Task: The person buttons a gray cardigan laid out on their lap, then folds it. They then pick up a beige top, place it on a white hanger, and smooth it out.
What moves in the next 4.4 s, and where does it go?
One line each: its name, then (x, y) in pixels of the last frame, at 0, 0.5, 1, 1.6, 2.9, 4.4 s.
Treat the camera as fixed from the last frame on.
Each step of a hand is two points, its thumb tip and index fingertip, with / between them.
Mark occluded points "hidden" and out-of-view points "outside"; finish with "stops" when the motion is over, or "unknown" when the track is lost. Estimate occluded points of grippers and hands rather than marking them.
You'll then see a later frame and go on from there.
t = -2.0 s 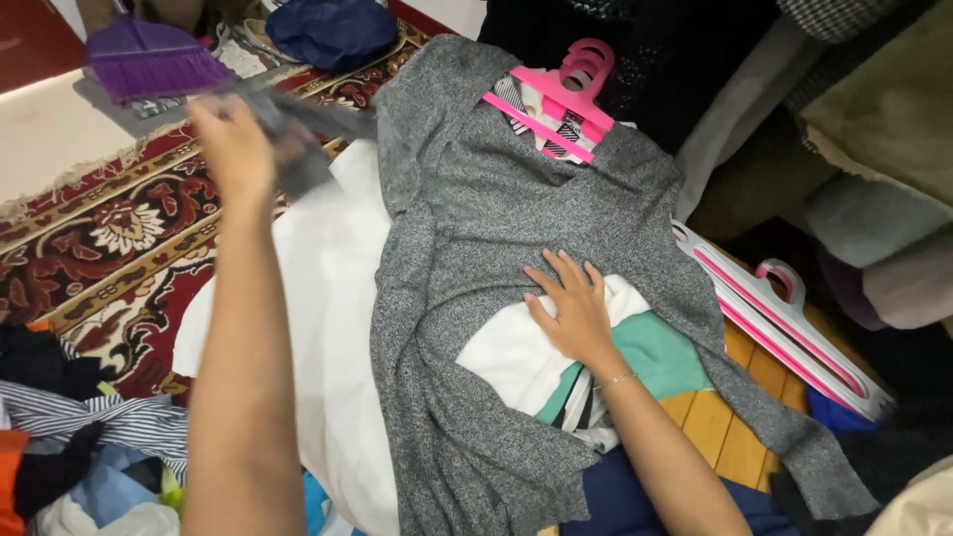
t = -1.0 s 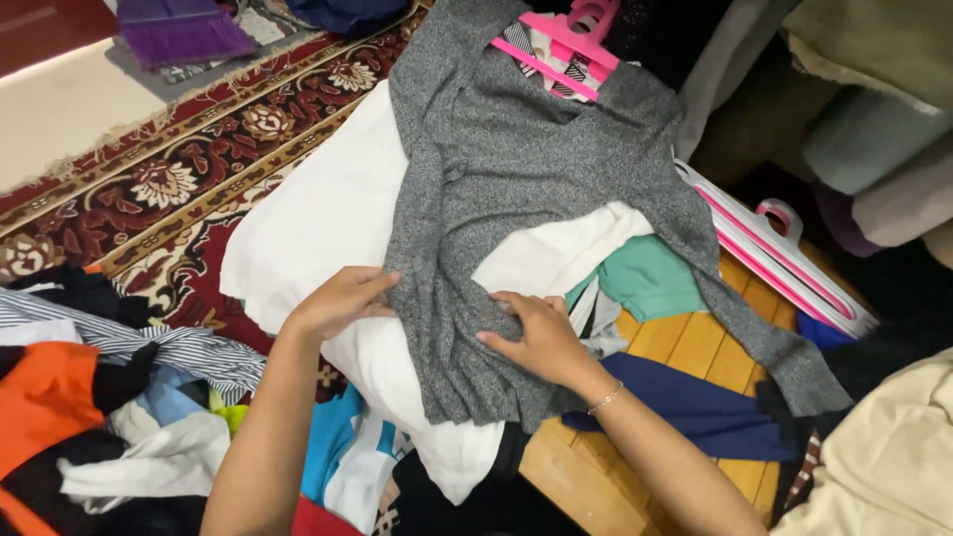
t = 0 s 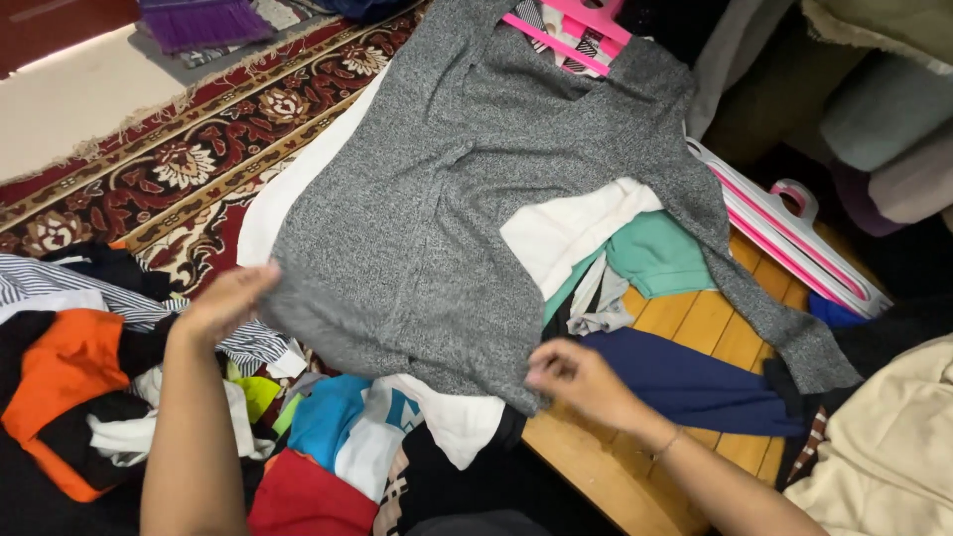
gray knit cardigan: (447, 208) (440, 205) (412, 239) (469, 176) (454, 164) (447, 165)
pink plastic hanger: (582, 18) (582, 18) (582, 18) (582, 18) (582, 18) (567, 43)
left hand: (280, 267)/(291, 291) (239, 261)/(247, 268) (137, 184)/(137, 204) (490, 195)/(488, 179) (532, 188)/(529, 165) (532, 187)/(528, 165)
right hand: (529, 381)/(528, 368) (510, 397)/(507, 361) (463, 507)/(426, 470) (667, 196)/(668, 182) (655, 49)/(654, 59) (643, 32)/(663, 23)

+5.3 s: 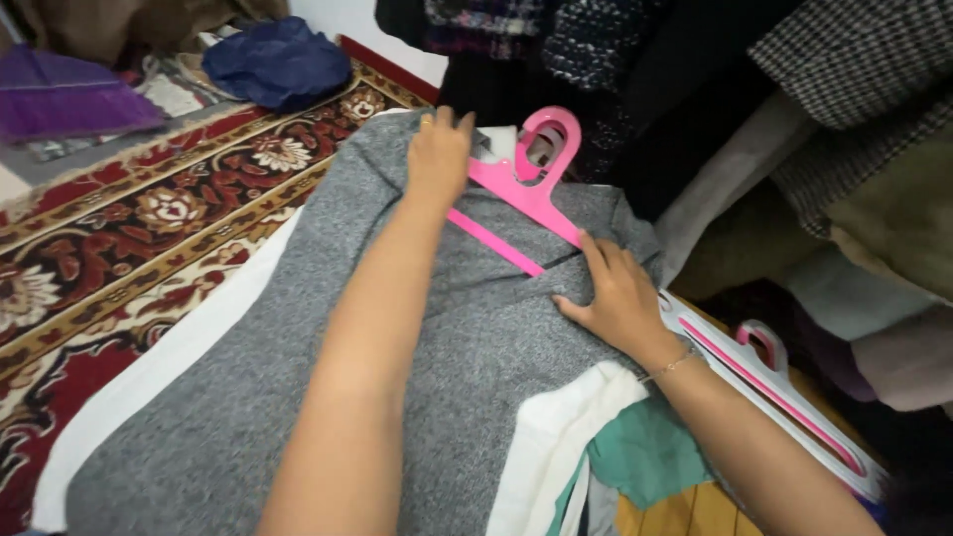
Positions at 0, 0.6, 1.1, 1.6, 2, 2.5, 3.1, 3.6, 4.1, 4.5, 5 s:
gray knit cardigan: (439, 350) (417, 314) (378, 327) (374, 328) (382, 343) (384, 339) (380, 349) (384, 346) (411, 423) (409, 368) (409, 368)
pink plastic hanger: (521, 197) (529, 107) (519, 149) (521, 152) (518, 165) (521, 153) (510, 152) stops
left hand: (456, 135)/(469, 120) (426, 71)/(409, 45) (501, 391)/(493, 324) (514, 471)/(499, 399) (495, 452)/(507, 405) (500, 462)/(513, 430) outside/(508, 463) outside/(516, 468) outside/(517, 473) outside/(514, 477) (512, 528)/(524, 469)
right hand: (558, 302)/(581, 235) (572, 209)/(597, 138) (561, 252)/(585, 199) (560, 260)/(611, 208) (587, 268)/(625, 234) (590, 253)/(619, 218) (694, 435)/(711, 390) (749, 531)/(752, 508) outside (631, 472)/(662, 413) (608, 428)/(658, 392)

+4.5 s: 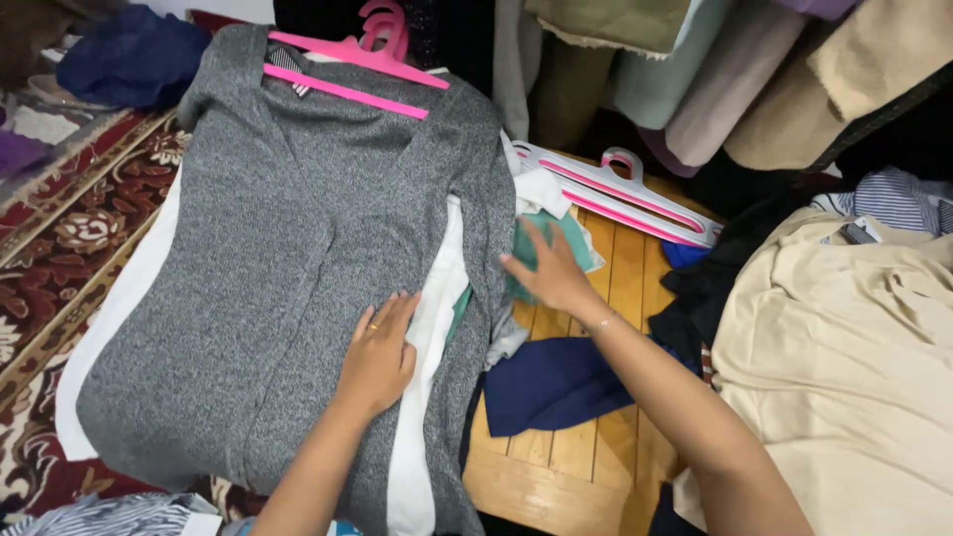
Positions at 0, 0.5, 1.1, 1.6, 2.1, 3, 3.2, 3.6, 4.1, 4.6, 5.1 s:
beige sleeveless top: (841, 372) (841, 372) (841, 372) (873, 422) (867, 430) (816, 410) (747, 352) (615, 268) (569, 319) (564, 320) (568, 300)
left hand: (405, 342)/(419, 296) (429, 331)/(428, 292) (496, 360)/(505, 334) (713, 376)/(708, 367) (699, 337)/(694, 352) (710, 309)/(718, 327) (626, 242)/(648, 256) (452, 167)/(469, 171) (453, 272)/(459, 275) (462, 276)/(461, 277) (392, 235)/(403, 235)
right hand: (496, 260)/(520, 219) (482, 243)/(525, 212) (644, 278)/(654, 233) (945, 376)/outside outside outside (941, 318)/(914, 325) (886, 251)/(860, 249) (734, 335)/(725, 322) (678, 346)/(682, 351) (806, 299)/(805, 307)

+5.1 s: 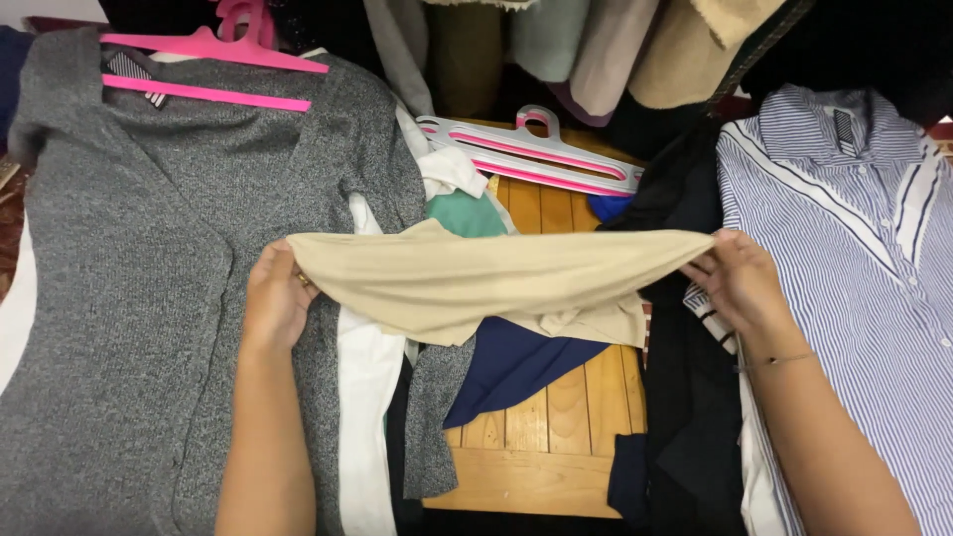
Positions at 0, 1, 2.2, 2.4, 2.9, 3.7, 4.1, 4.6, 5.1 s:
beige sleeveless top: (491, 278) (486, 292) (486, 349) (486, 356) (479, 360) (477, 356) (495, 353) stops
left hand: (289, 248)/(301, 245) (297, 261)/(308, 266) (286, 413)/(289, 396) (316, 336)/(307, 311) (437, 285)/(432, 256) (422, 262)/(416, 248) (446, 217)/(445, 206) (468, 200)/(454, 174) (463, 200)/(452, 172)
right hand: (716, 234)/(715, 243) (673, 247)/(663, 243) (658, 422)/(670, 411) (618, 362)/(619, 357) (498, 304)/(489, 282) (492, 269)/(487, 254) (535, 217)/(530, 198) (558, 170)/(577, 135) (543, 170)/(567, 142)

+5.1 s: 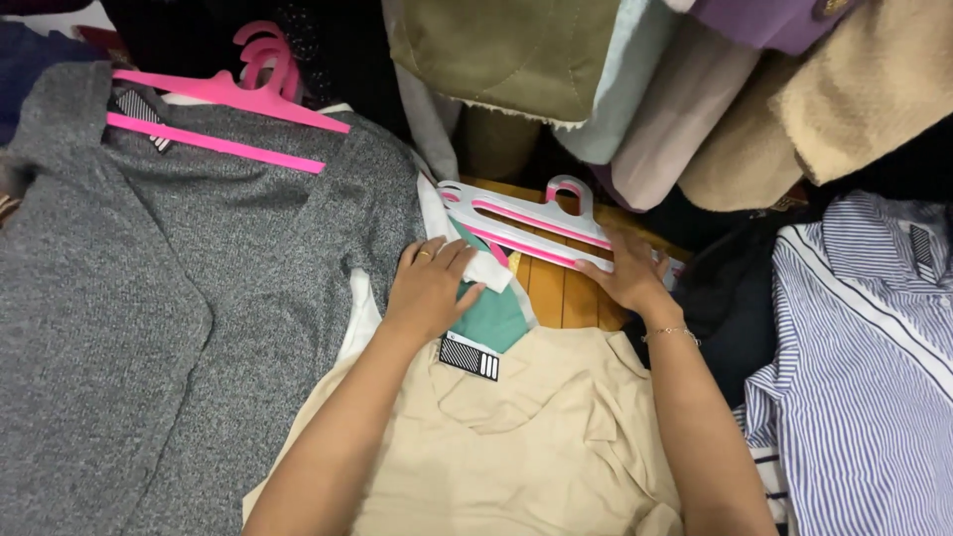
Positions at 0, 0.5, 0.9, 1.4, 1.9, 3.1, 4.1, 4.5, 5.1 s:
beige sleeveless top: (499, 447) (499, 447) (499, 447) (505, 447) (492, 440) (477, 469) (467, 456) (464, 436) (484, 435)
white plastic hanger: (554, 219) (543, 218) (483, 239) (543, 251) (640, 341) (529, 373) (508, 372) (466, 329) (453, 322)
left hand: (480, 286)/(472, 252) (477, 286)/(471, 251) (480, 289)/(476, 254) (455, 315)/(451, 302) (407, 378)/(413, 361) (452, 412)/(479, 370) (425, 387)/(419, 338) (381, 360)/(375, 335) (368, 359)/(356, 333)
right hand: (573, 259)/(603, 227) (578, 266)/(594, 236) (525, 294)/(538, 243) (586, 328)/(608, 255) (651, 411)/(684, 355) (545, 449)/(583, 392) (507, 446)/(543, 398) (520, 451)/(503, 435) (607, 412)/(607, 400)

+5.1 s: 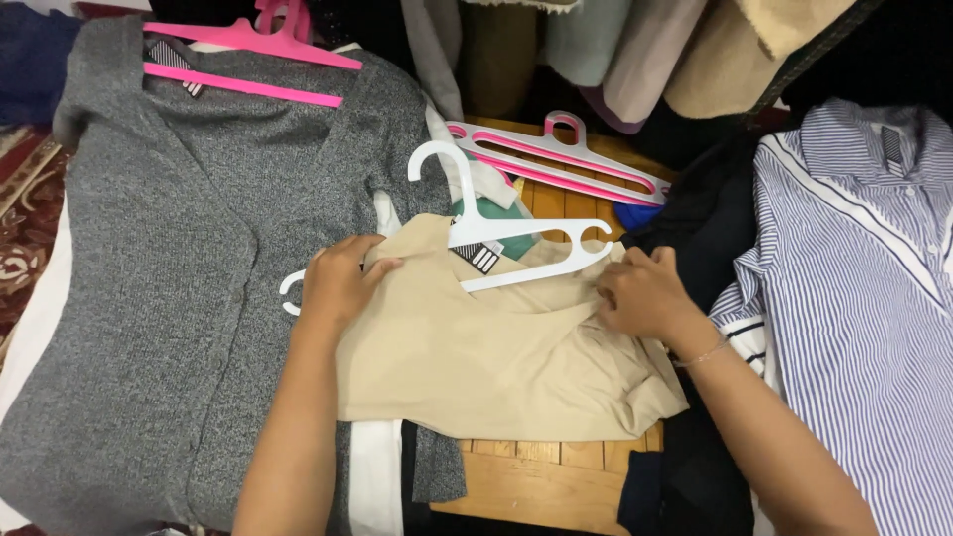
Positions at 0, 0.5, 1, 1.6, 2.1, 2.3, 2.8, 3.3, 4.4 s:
beige sleeveless top: (499, 350) (500, 354) (509, 352) (498, 368) (498, 366) (497, 368) (507, 340) (506, 347) (467, 293)
white plastic hanger: (466, 232) (473, 248) (497, 271) (516, 289) (506, 301) (505, 301) (541, 245) (520, 257) (472, 166)
left hand: (395, 262)/(383, 243) (393, 268)/(387, 246) (410, 280)/(411, 257) (427, 271)/(427, 272) (423, 251)/(415, 257) (410, 244)/(402, 251) (373, 227)/(360, 213) (376, 258)/(367, 247) (342, 289)/(352, 296)
right hand: (606, 305)/(606, 297) (638, 317)/(639, 308) (635, 282)/(631, 274) (561, 308)/(561, 287) (562, 332)/(562, 325) (561, 332)/(561, 325) (623, 240)/(619, 232) (635, 338)/(624, 270) (580, 263)/(574, 182)

